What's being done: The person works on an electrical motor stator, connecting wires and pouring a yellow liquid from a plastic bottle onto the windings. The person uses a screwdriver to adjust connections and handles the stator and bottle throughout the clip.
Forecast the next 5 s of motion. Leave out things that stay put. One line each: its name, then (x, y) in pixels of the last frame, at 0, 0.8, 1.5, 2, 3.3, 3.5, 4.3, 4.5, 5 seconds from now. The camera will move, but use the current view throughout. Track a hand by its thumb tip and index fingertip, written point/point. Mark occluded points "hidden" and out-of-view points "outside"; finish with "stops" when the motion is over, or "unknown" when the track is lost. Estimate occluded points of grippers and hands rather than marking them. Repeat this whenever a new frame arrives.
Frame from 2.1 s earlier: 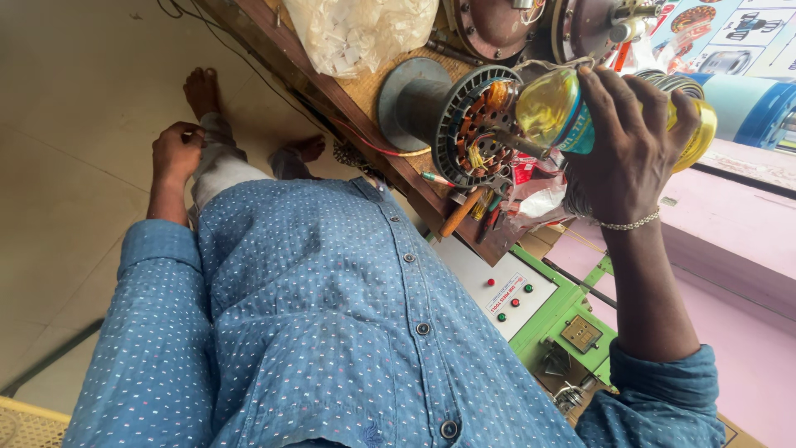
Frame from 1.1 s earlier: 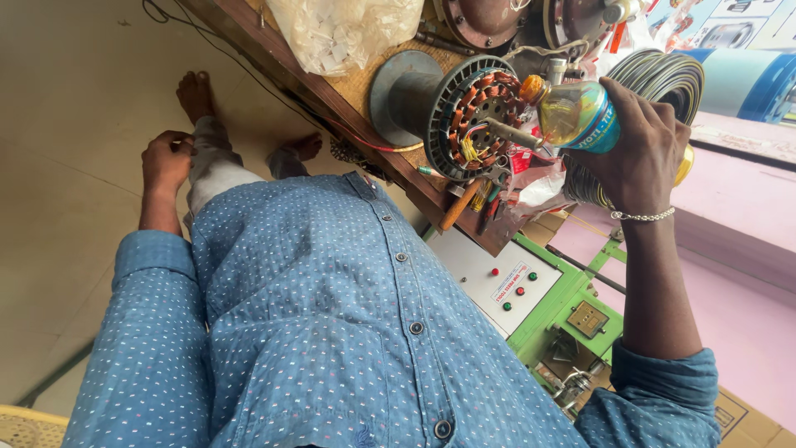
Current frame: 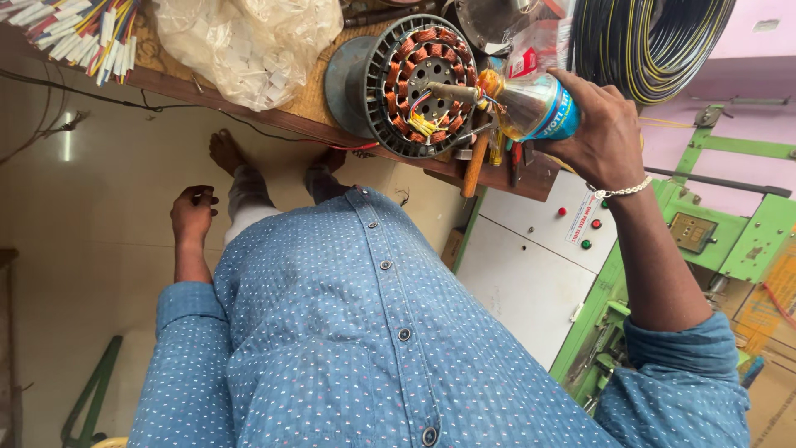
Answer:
plastic bottle of yellow varnish with blue label: (547, 108) (531, 143) (520, 159) (510, 165) (568, 166) (569, 164) (550, 185) (539, 194) (585, 195)
motor stator with copper windings: (429, 86) (429, 86) (429, 86) (429, 86) (429, 86) (418, 65) (400, 64) (427, 69) (427, 69)
left hand: (206, 191)/(209, 188) (204, 183)/(207, 181) (202, 177)/(206, 174) (207, 176)/(210, 175) (437, 88)/(463, 49) (460, 87)/(494, 51) (438, 82)/(438, 38) (395, 41)/outside (470, 167)/(485, 143)
right hand: (526, 146)/(550, 71) (509, 176)/(534, 107) (496, 187)/(527, 125) (487, 196)/(520, 130) (542, 179)/(596, 165) (549, 178)/(600, 165) (534, 194)/(582, 185) (528, 200)/(567, 187) (569, 218)/(598, 178)

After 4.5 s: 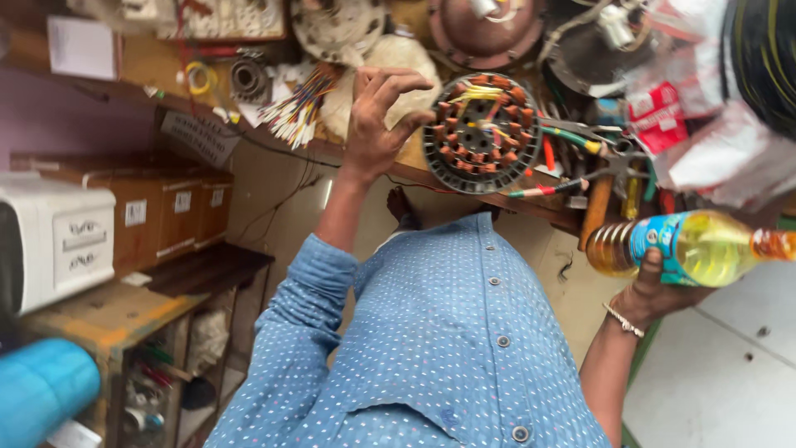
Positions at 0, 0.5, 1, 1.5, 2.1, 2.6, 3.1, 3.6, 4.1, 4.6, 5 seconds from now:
plastic bottle of yellow varnish with blue label: (678, 248) (723, 250) (415, 243) (252, 269) (236, 240) (249, 216) (242, 203) (293, 189) (267, 184) (263, 204) (266, 210)
green-handled screwdriver: hidden hidden hidden hidden hidden (694, 42) (693, 121) outside outside (529, 73) (535, 80)
white cord: (566, 31) (566, 31) (566, 31) (566, 31) (566, 31) (618, 1) (647, 99) (629, 127) (611, 155) stops
left hand: (435, 115)/(426, 88) (481, 209)/(488, 188) (477, 312)/(451, 189) (350, 298)/(273, 228) (324, 285)/(261, 252) (318, 272)/(257, 232) (290, 269)/(266, 210) (308, 255)/(296, 182) (274, 245)/(303, 169) (294, 276)/(293, 210) (294, 278)/(292, 214)
right hand: (653, 253)/(735, 242) (683, 277)/(758, 230) (611, 173)/(622, 135) (576, 92)/(577, 92) (547, 95)/(552, 79) (651, 59)/(670, 38) (690, 137)/(696, 135) outside outside (504, 83)/(519, 64) (515, 88)/(525, 71)

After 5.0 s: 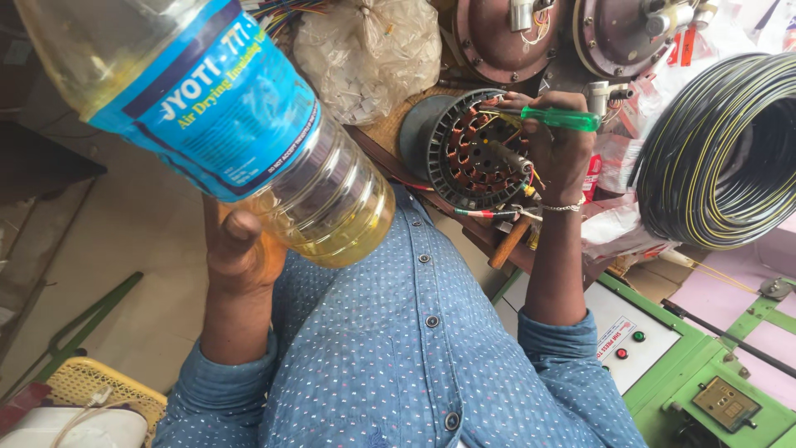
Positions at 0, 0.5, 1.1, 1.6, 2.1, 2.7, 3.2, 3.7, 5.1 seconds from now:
plastic bottle of yellow varnish with blue label: (218, 106) (219, 105) (208, 106) (211, 104) (216, 101) (217, 110) (237, 102) (340, 122) (319, 125)
green-handled screwdriver: (545, 117) (539, 120) (545, 121) (545, 121) (520, 120) (531, 103) (515, 96) (536, 97) (580, 162)
left hand: (241, 222)/(241, 125) (240, 217)/(251, 129) (228, 216)/(251, 130) (229, 211)/(251, 128) (233, 209)/(255, 126) (231, 208)/(249, 128) (269, 208)/(255, 113) (366, 197)/(321, 113) (349, 234)/(317, 124)
right hand: (525, 114)/(540, 103) (522, 118)/(534, 109) (528, 120)/(537, 110) (528, 120)/(536, 109) (510, 122)/(508, 107) (519, 111)/(521, 101) (506, 107)/(504, 89) (524, 105)/(523, 87) (579, 163)/(568, 169)

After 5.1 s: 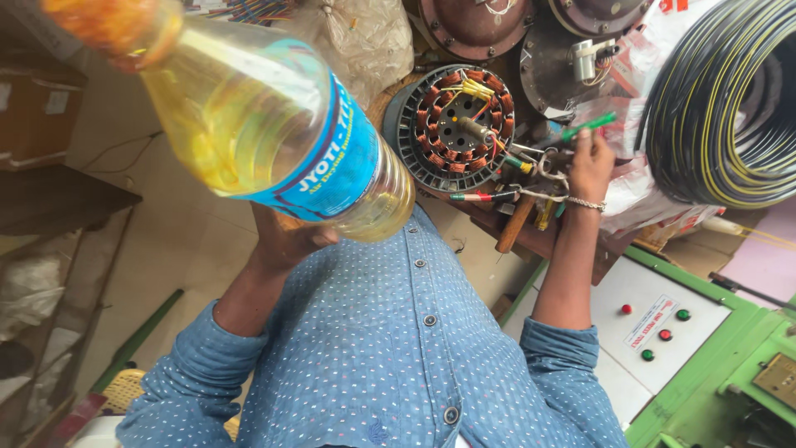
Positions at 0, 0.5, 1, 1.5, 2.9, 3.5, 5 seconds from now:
plastic bottle of yellow varnish with blue label: (286, 137) (552, 253) (660, 341) (701, 369) (644, 81) (658, 95) (614, 100)
motor stator with copper windings: (463, 122) (463, 122) (508, 127) (506, 137) (511, 160) stops
green-handled screwdriver: (582, 128) (566, 136) stops
left hand: (330, 239)/(288, 136) (484, 295)/(524, 183) (503, 149)/(553, 89) (517, 151)/(545, 129) (338, 210)/(338, 205) (459, 141)/(460, 118) (302, 199)/(299, 195)
right hand: (580, 130)/(570, 138) (569, 296)/(589, 221) (666, 374)/(686, 305) (698, 396)/(752, 387) (644, 110)/(643, 64) (624, 122)/(696, 62) (622, 123)/(595, 82)

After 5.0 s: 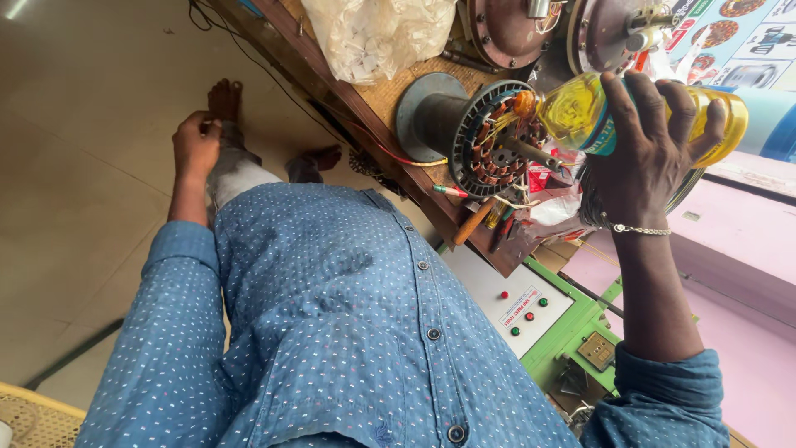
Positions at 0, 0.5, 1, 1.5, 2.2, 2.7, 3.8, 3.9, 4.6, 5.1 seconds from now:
plastic bottle of yellow varnish with blue label: (616, 117) (620, 116) (616, 119) (625, 129) (622, 154) (616, 173) (570, 212) (567, 215) (584, 197) (605, 147)
left hand: (217, 120)/(213, 113) (204, 146)/(206, 143) (214, 133)/(217, 130) (208, 139)/(212, 136) (211, 135)/(215, 132) (213, 134)/(217, 132) (216, 113)/(220, 112) (215, 113)/(220, 112) (213, 122)/(218, 120) (212, 133)/(216, 131)
right hand: (609, 141)/(611, 93) (611, 146)/(618, 96) (610, 145)/(618, 97) (613, 147)/(632, 101) (586, 170)/(635, 122) (578, 188)/(634, 145) (537, 226)/(589, 188) (534, 228)/(588, 190) (550, 208)/(610, 172) (566, 170)/(628, 118)

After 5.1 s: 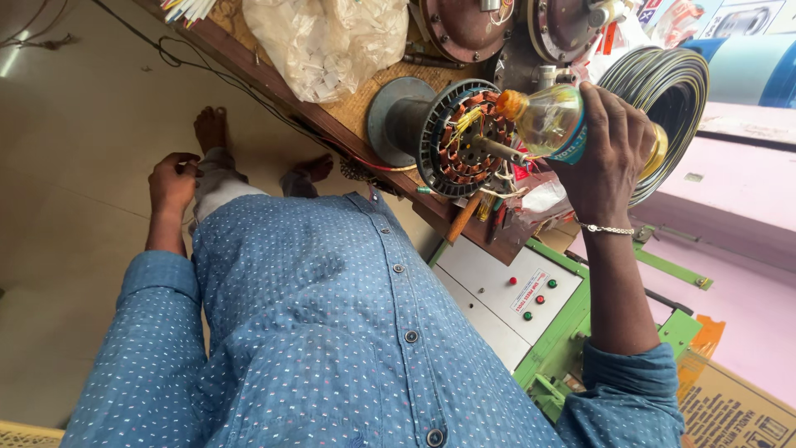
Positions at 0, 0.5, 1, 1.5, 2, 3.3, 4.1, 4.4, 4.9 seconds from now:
plastic bottle of yellow varnish with blue label: (570, 124) (561, 108) (572, 114) (567, 118) (572, 136) (558, 188) (540, 208) (549, 208) (535, 221)
left hand: (192, 162)/(197, 159) (195, 169)/(199, 166) (196, 167)/(199, 164) (196, 166)/(200, 163) (192, 165)/(197, 162) (180, 138)/(186, 135) (181, 129)/(188, 126) stops
right hand: (537, 151)/(586, 93) (548, 122)/(561, 75) (558, 132)/(580, 83) (552, 131)/(575, 84) (551, 157)/(589, 108) (528, 204)/(578, 162) (514, 224)/(561, 181) (517, 223)/(570, 182) (499, 234)/(555, 196)

